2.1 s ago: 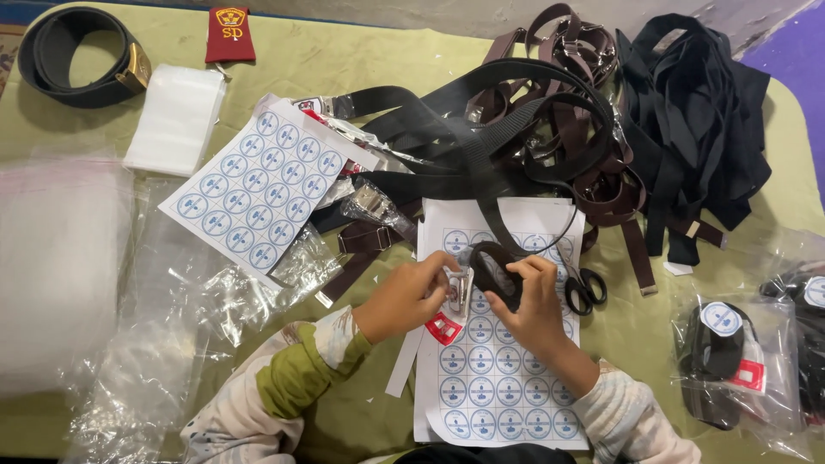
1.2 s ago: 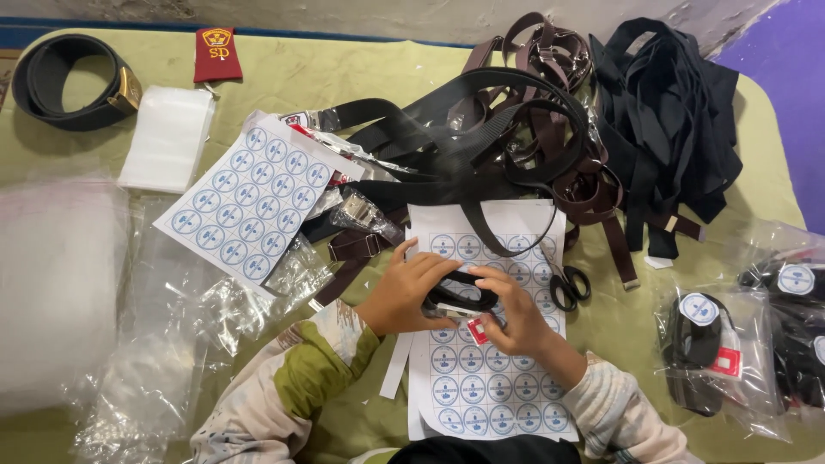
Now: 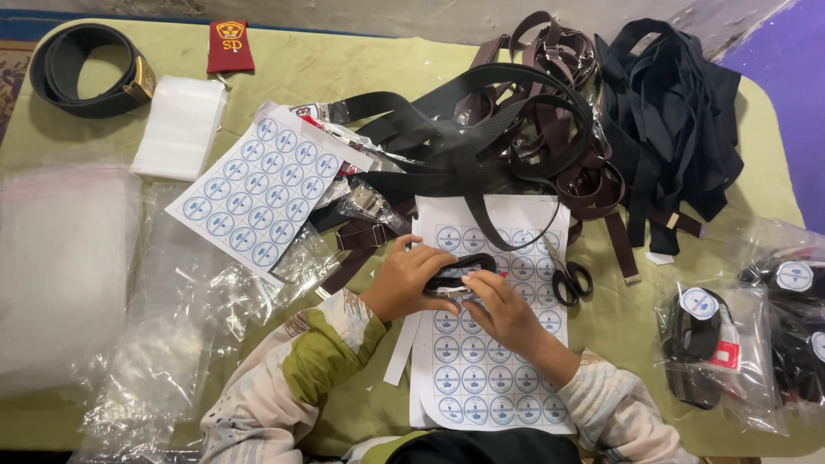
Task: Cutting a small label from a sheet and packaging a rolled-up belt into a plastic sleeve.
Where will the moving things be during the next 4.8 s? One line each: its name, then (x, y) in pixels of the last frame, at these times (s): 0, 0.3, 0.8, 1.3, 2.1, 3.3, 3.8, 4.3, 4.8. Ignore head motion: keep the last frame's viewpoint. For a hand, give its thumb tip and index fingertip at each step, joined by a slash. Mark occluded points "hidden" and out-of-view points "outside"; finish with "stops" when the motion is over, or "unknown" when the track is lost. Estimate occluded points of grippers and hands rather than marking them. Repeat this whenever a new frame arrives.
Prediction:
clear plastic sleeve: hidden hidden hidden hidden hidden (75, 263) (98, 220) (277, 188) (338, 213)
left hand: (460, 317)/(456, 260) (461, 311)/(455, 263) (453, 288)/(439, 251) (458, 295)/(449, 247) (463, 313)/(458, 257) (120, 214)/(69, 240) (111, 218)/(110, 203) (318, 188)/(289, 144) (386, 224)/(392, 229)
right hand: (464, 302)/(463, 278) (462, 301)/(464, 275) (482, 287)/(496, 278) (468, 301)/(479, 289) (486, 289)/(485, 275) (465, 300)/(453, 285) stops

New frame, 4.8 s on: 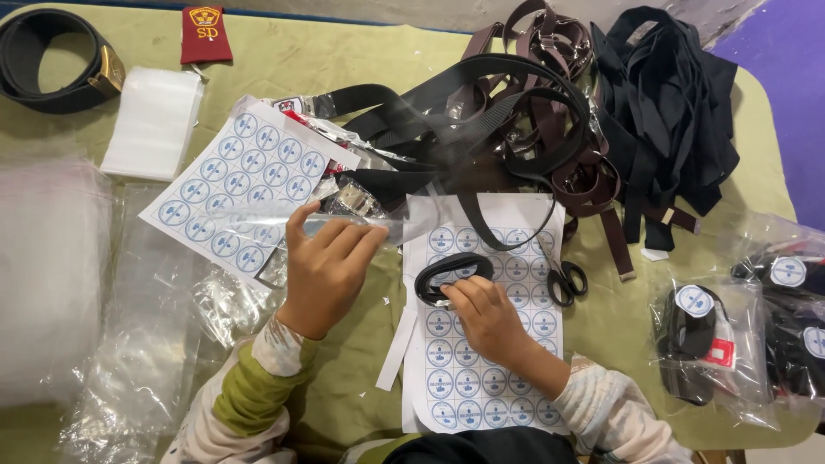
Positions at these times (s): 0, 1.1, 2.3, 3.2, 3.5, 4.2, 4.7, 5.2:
rolled black belt with red-tagged buckle: (452, 278) (479, 264) (486, 258) (460, 272) (466, 273) (456, 271) (454, 269) (453, 290)
clear plastic sleeve: (322, 219) (393, 219) (399, 214) (391, 225) (394, 220) (394, 206) (407, 195) (397, 196)
left hand: (374, 229)/(381, 235) (419, 254)/(424, 259) (432, 264)/(441, 266) (467, 329)/(483, 297) (468, 331)/(469, 267) (454, 288)/(475, 267) (467, 322)/(482, 296) (433, 309)/(454, 257)
right hand: (453, 302)/(444, 290) (485, 292)/(475, 275) (485, 289)/(488, 265) (462, 306)/(462, 304) (466, 305)/(458, 299) (468, 302)/(457, 299) (471, 296)/(464, 290) (467, 304)/(459, 302)

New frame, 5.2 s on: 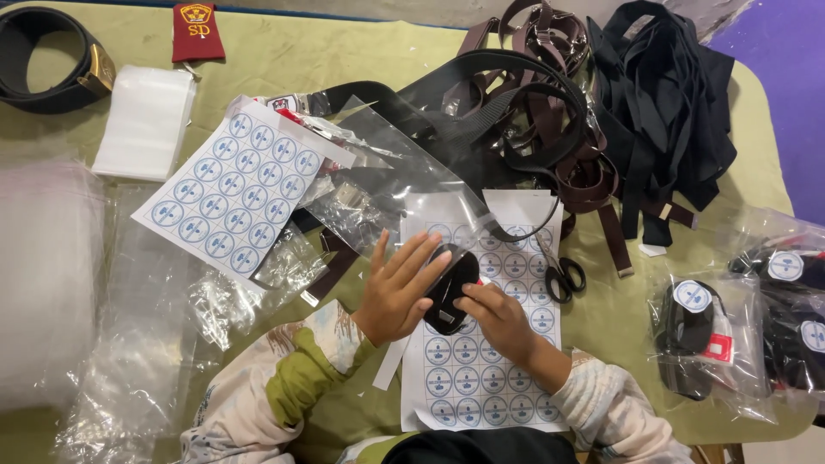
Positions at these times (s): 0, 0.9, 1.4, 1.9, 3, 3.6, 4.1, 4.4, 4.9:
rolled black belt with red-tagged buckle: (451, 287) (468, 290) (451, 272) (451, 292) (454, 264) (458, 262) (461, 272) (475, 259) (461, 274)
clear plastic sleeve: (393, 193) (402, 186) (401, 185) (400, 185) (391, 198) (400, 192) (412, 214) (428, 176) (377, 217)
left hand: (431, 307)/(452, 255) (428, 307)/(453, 266) (446, 340)/(478, 312) (446, 344)/(456, 266) (451, 310)/(471, 301) (454, 309)/(477, 305) (467, 335)/(495, 328) (465, 321)/(490, 313) (464, 339)/(465, 339)
right hand: (466, 302)/(457, 299) (477, 298)/(467, 290) (475, 304)/(460, 284) (467, 309)/(453, 300) (467, 293)/(462, 285) (472, 292)/(466, 285) (474, 299)/(472, 288) (485, 291)/(484, 270) (465, 312)/(464, 296)

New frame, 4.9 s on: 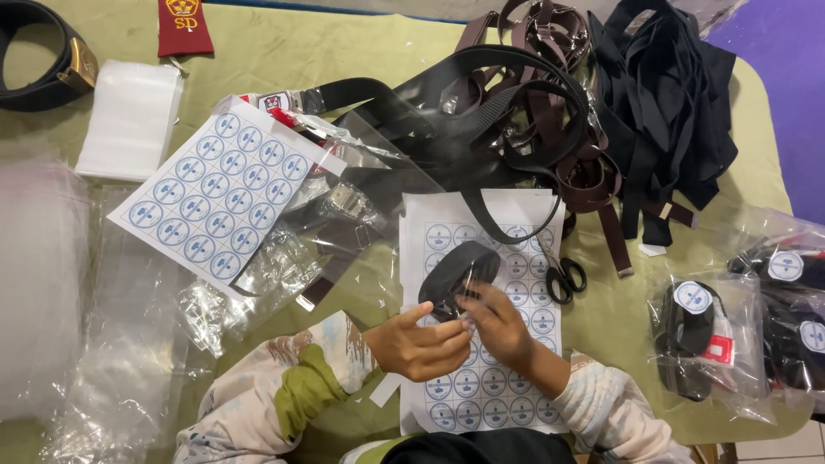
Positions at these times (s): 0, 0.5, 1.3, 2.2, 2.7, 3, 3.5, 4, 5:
rolled black belt with red-tagged buckle: (459, 277) (446, 287) (500, 279) (462, 286) (458, 284) (483, 268) (487, 260) (485, 261) (489, 290)
clear plastic sleeve: (374, 219) (364, 254) (535, 170) (517, 194) (515, 193) (490, 186) (459, 186) (441, 174) (349, 343)
left hand: (464, 346)/(465, 345) (467, 368)/(468, 366) (453, 344)/(426, 264) (430, 272)/(433, 273) (429, 271)/(427, 276) (432, 279)/(429, 285) (446, 306)/(443, 307) (450, 312)/(447, 313) (443, 322)/(440, 319)
right hand: (464, 315)/(462, 299) (458, 325)/(450, 307) (502, 306)/(500, 294) (472, 310)/(453, 299) (468, 308)/(449, 298) (490, 293)/(476, 289) (488, 289)/(483, 280) (487, 290)/(482, 278) (480, 312)/(478, 324)

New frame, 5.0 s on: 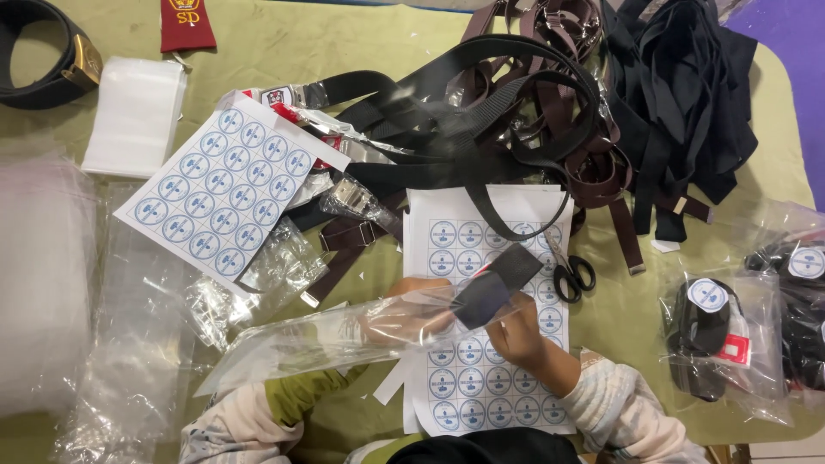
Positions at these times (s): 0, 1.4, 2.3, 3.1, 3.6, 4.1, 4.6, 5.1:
rolled black belt with red-tagged buckle: (496, 285) (485, 282) (477, 324) (472, 271) (486, 271) (484, 273) (472, 282) (473, 275)
clear plastic sleeve: (355, 338) (362, 207) (415, 205) (431, 198) (462, 206) (471, 204) (458, 204) (466, 210)
left hand: (449, 318)/(446, 315) (417, 264)/(412, 276) (438, 311)/(417, 330) (432, 332)/(403, 343) (449, 330)/(434, 353) (456, 317)/(446, 344) (448, 338)/(452, 234) (463, 319)/(461, 239)
right hand: (487, 308)/(485, 319) (513, 310)/(527, 277) (509, 337)/(489, 337) (486, 303)/(483, 290) (490, 303)/(493, 283) (490, 310)/(491, 285) (474, 317)/(475, 296) (476, 316)/(468, 300)

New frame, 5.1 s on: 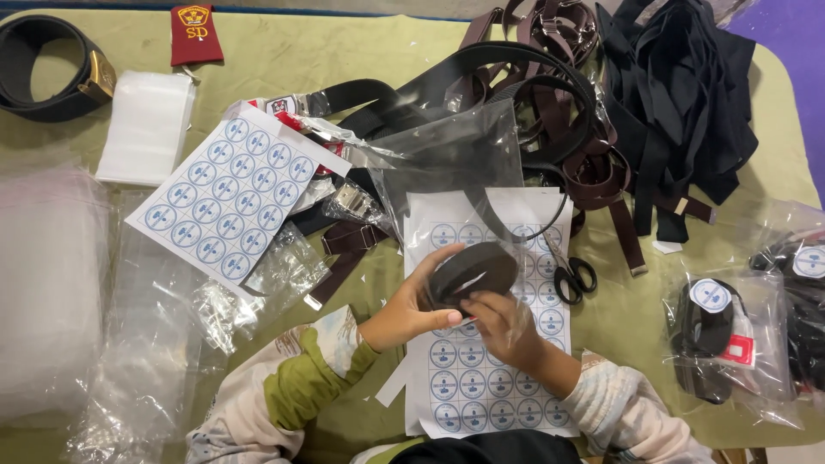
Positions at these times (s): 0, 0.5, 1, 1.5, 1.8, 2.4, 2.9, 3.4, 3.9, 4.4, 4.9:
rolled black belt with red-tagged buckle: (472, 277) (459, 272) (473, 275) (482, 271) (478, 272) (470, 270) (455, 245) (455, 259) (472, 267) (468, 276) (464, 275)
clear plastic sleeve: (464, 213) (457, 220) (454, 219) (465, 240) (467, 253) (462, 254) (448, 248) (447, 245) (478, 280) (483, 299) (479, 293)
left hand: (461, 319)/(460, 241) (447, 306)/(455, 242) (457, 311)/(455, 242) (473, 346)/(487, 284) (456, 310)/(467, 264) (460, 318)/(457, 237) (438, 273)/(437, 220) (440, 286)/(441, 228) (463, 326)/(475, 271) (470, 349)/(474, 277) (467, 334)/(460, 249)
right hand: (476, 318)/(468, 301) (470, 309)/(465, 280) (485, 306)/(484, 283) (484, 300)/(492, 283) (483, 299)/(488, 286) (485, 304)/(482, 279) (487, 311)/(484, 295) (484, 303)/(483, 287) (471, 312)/(486, 316) stops

